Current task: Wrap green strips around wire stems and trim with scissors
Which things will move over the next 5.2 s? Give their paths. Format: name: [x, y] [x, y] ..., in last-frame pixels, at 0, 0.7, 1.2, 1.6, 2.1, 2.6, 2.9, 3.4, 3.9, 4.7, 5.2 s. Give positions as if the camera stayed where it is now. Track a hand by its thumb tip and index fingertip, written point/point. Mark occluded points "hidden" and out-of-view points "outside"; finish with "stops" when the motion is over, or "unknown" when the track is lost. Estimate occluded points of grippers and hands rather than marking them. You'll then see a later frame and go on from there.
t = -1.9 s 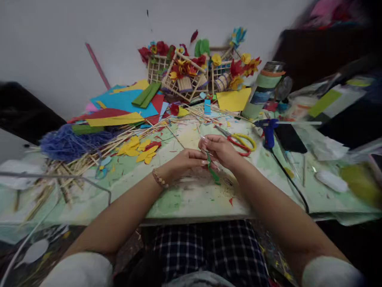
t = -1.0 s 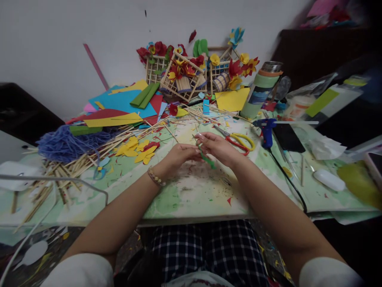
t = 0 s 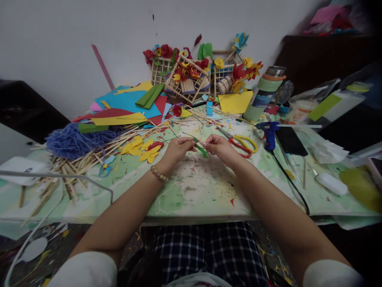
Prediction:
wire stem with green paper strip: [198, 143] [199, 143] [199, 145] [198, 145] [203, 158] [204, 156] stops
left hand: [197, 141]/[198, 142] [200, 142]/[199, 144] [197, 138]/[196, 138] [196, 137]/[193, 141] [211, 160]/[206, 165] [209, 161]/[205, 166] [209, 162]/[205, 166] [210, 162]/[205, 164] stops
right hand: [199, 144]/[207, 145] [200, 143]/[208, 145] [199, 145]/[206, 147] [199, 145]/[205, 147] [201, 144]/[199, 147] [200, 147]/[204, 149] [199, 146]/[207, 149] [201, 144]/[205, 148] [204, 146]/[207, 149] [206, 143]/[202, 146] [203, 143]/[207, 146]

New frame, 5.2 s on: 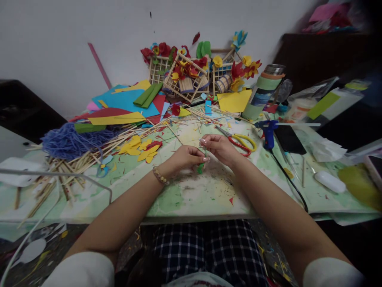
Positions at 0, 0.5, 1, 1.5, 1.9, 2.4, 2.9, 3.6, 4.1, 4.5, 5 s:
wire stem with green paper strip: [205, 155] [204, 155] [203, 155] [203, 154] [202, 152] [203, 150] [203, 152] [204, 151] [203, 151] [204, 148] [204, 148]

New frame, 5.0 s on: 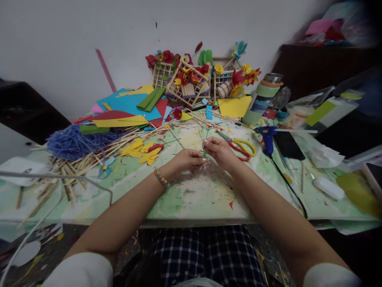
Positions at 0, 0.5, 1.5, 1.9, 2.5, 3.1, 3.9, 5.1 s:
wire stem with green paper strip: [205, 151] [198, 154] [192, 156] [190, 158] [190, 157] [191, 156] [191, 157] [195, 153]
left hand: [209, 160]/[205, 165] [199, 143]/[198, 144] [194, 138]/[189, 147] [192, 139]/[187, 147] [192, 140]/[188, 148] [193, 138]/[190, 146] [191, 141]/[184, 149] [198, 144]/[193, 146]
right hand: [205, 141]/[207, 145] [195, 155]/[198, 157] [193, 163]/[197, 163] [195, 163]/[199, 163] [192, 167]/[196, 167] [191, 169]/[197, 170] [192, 163]/[198, 162] [193, 157]/[200, 157]

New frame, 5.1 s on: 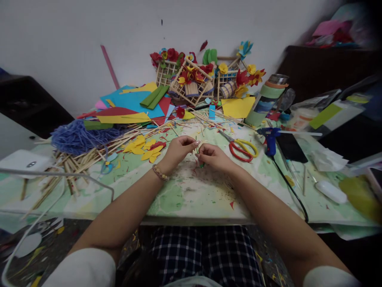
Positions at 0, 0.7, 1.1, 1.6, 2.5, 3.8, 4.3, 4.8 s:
right hand: [196, 155]/[203, 156] [193, 160]/[198, 163] [193, 160]/[198, 162] [193, 157]/[199, 160] [194, 156]/[200, 160] [196, 155]/[196, 156] [197, 155]/[198, 155] [194, 152]/[201, 154]

